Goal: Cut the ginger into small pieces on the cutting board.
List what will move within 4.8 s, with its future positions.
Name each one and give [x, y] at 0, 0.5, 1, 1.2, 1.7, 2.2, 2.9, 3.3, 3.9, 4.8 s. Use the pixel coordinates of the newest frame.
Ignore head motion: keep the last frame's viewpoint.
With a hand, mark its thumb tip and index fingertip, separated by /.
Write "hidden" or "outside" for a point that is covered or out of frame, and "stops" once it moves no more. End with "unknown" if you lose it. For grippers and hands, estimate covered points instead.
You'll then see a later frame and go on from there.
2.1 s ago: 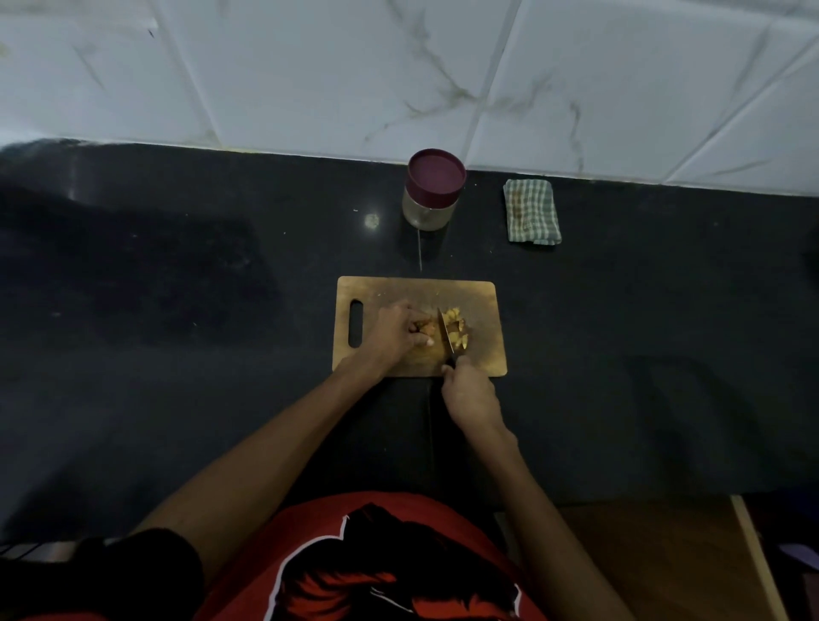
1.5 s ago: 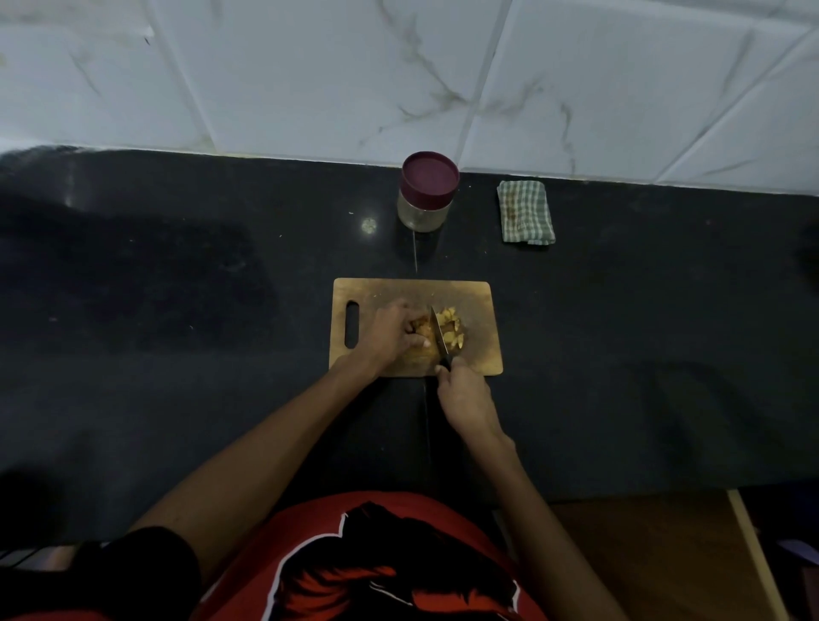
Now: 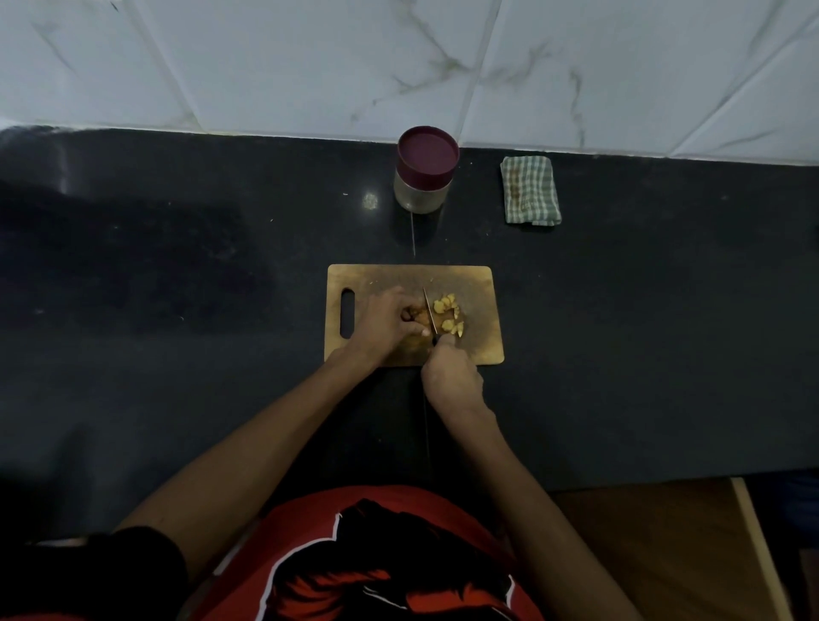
small knife with black handle: [430, 318] [432, 321] [428, 309] [433, 330] [431, 323] [451, 332] [435, 329] [434, 328] [428, 312] [429, 310]
right hand: [435, 355]/[439, 346] [438, 357]/[439, 353] [432, 341]/[432, 338] [436, 364]/[439, 365] [437, 362]/[438, 357] [448, 358]/[449, 362] [434, 356]/[436, 363] [435, 359]/[438, 361] [434, 345]/[435, 340] [436, 343]/[435, 336]

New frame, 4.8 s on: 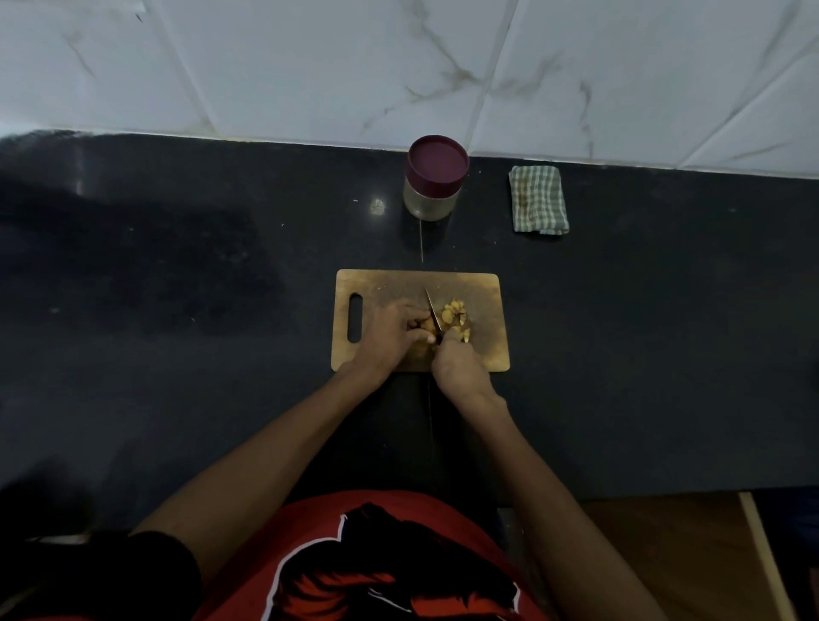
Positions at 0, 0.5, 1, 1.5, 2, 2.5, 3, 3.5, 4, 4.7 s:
small knife with black handle: [435, 316] [453, 327] [441, 329] [443, 332] [438, 329] [436, 326] [432, 314] [431, 317] [437, 330] [444, 336]
right hand: [442, 349]/[440, 342] [452, 352]/[455, 359] [438, 357]/[442, 364] [439, 360]/[442, 367] [438, 359]/[440, 365] [440, 361]/[443, 363] [440, 352]/[439, 345] [441, 352]/[439, 348] [441, 364]/[443, 361] [444, 363]/[448, 369]

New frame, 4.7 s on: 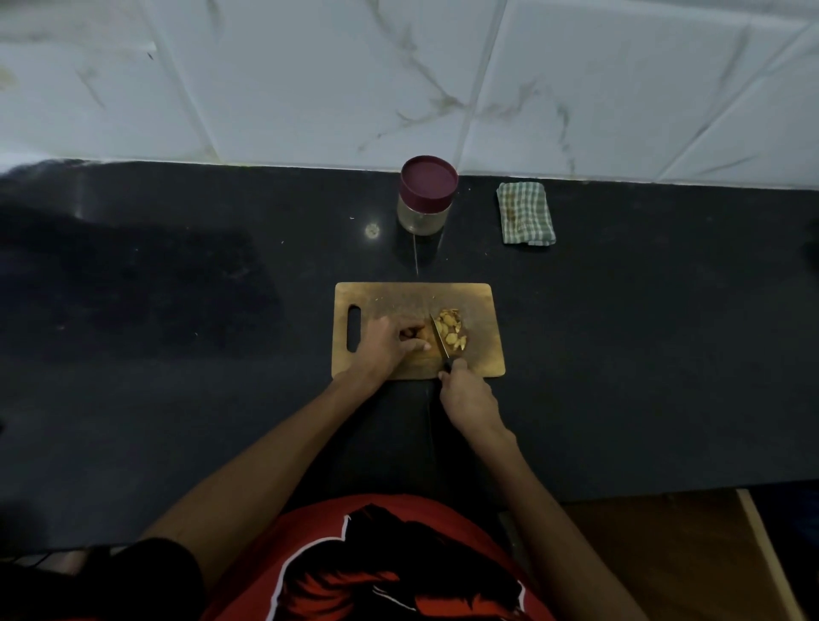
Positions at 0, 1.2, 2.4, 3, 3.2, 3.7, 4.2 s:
small knife with black handle: [440, 343] [433, 339] [435, 327] [431, 328] stops
left hand: [426, 346]/[420, 319] [425, 350]/[424, 323] [422, 346]/[421, 332] [421, 345]/[422, 335] [420, 345]/[423, 337] [421, 344]/[427, 340] [421, 342]/[424, 332]
right hand: [441, 369]/[445, 375] [436, 370]/[441, 373] [436, 349]/[440, 351] [429, 355]/[434, 361] [431, 358]/[436, 360] stops

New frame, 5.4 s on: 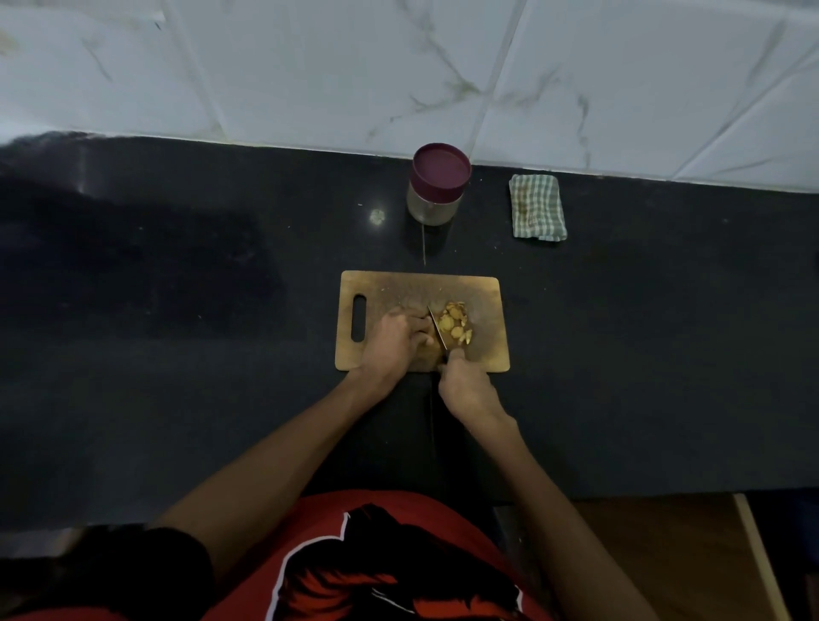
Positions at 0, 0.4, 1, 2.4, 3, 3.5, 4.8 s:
small knife with black handle: [439, 334] [441, 343] [437, 329] [441, 328] [434, 311] [435, 317] [443, 340]
right hand: [442, 368]/[445, 368] [441, 371]/[445, 376] [438, 356]/[444, 358] [440, 355]/[445, 357] [439, 347]/[443, 341] [439, 349]/[442, 344] [444, 369]/[447, 373]

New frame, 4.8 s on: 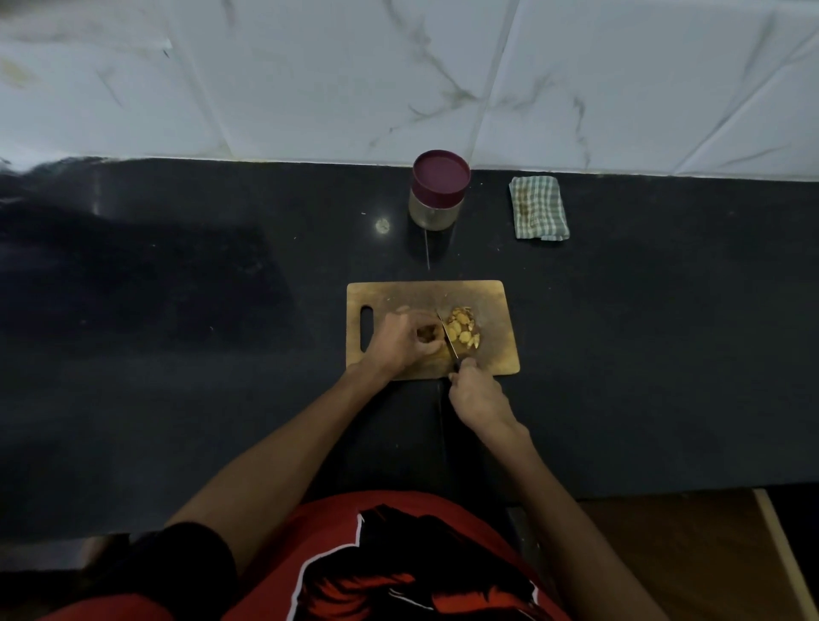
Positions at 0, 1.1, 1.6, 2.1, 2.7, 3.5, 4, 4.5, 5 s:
small knife with black handle: [449, 343] [450, 337] [457, 340] [448, 340] [446, 336] [449, 344] [442, 323] [450, 340] [463, 348]
left hand: [438, 343]/[441, 325] [442, 350]/[426, 319] [442, 348]/[428, 316] [441, 349]/[430, 312] [439, 346]/[432, 320] [433, 344]/[431, 327] [433, 343]/[433, 327] [436, 348]/[435, 321] [441, 349]/[442, 330]
right hand: [452, 371]/[455, 376] [452, 364]/[457, 366] [455, 367]/[458, 371] [449, 366]/[453, 373] [451, 369]/[455, 365] [454, 380]/[458, 377] [449, 362]/[451, 352] [453, 375]/[456, 373] [459, 373]/[463, 381]

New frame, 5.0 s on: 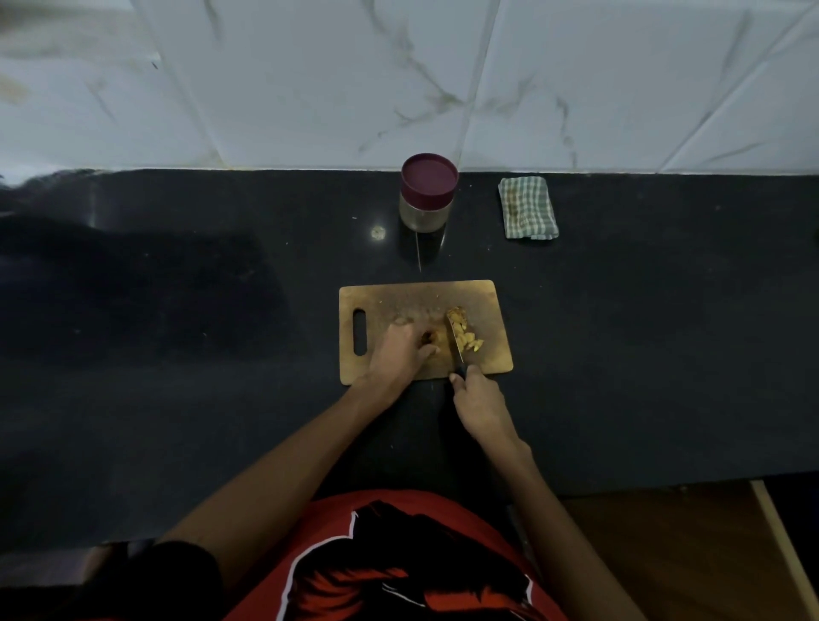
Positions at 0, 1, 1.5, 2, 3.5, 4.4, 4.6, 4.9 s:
small knife with black handle: [456, 347] [448, 347] [446, 346] [433, 349] [436, 324] [442, 338] [451, 338] [439, 331]
piece of ginger root: [426, 337] [427, 339] [428, 337] [411, 325] [426, 326] stops
left hand: [434, 348]/[434, 330] [435, 354]/[434, 336] [433, 349]/[430, 318] [412, 323]/[413, 316] [423, 325]/[429, 322] stops
right hand: [453, 372]/[457, 380] [447, 372]/[450, 379] [446, 372]/[449, 380] [433, 375]/[436, 383] [439, 354]/[444, 350] [443, 362]/[449, 368] [446, 361]/[452, 365] [437, 356]/[444, 359]

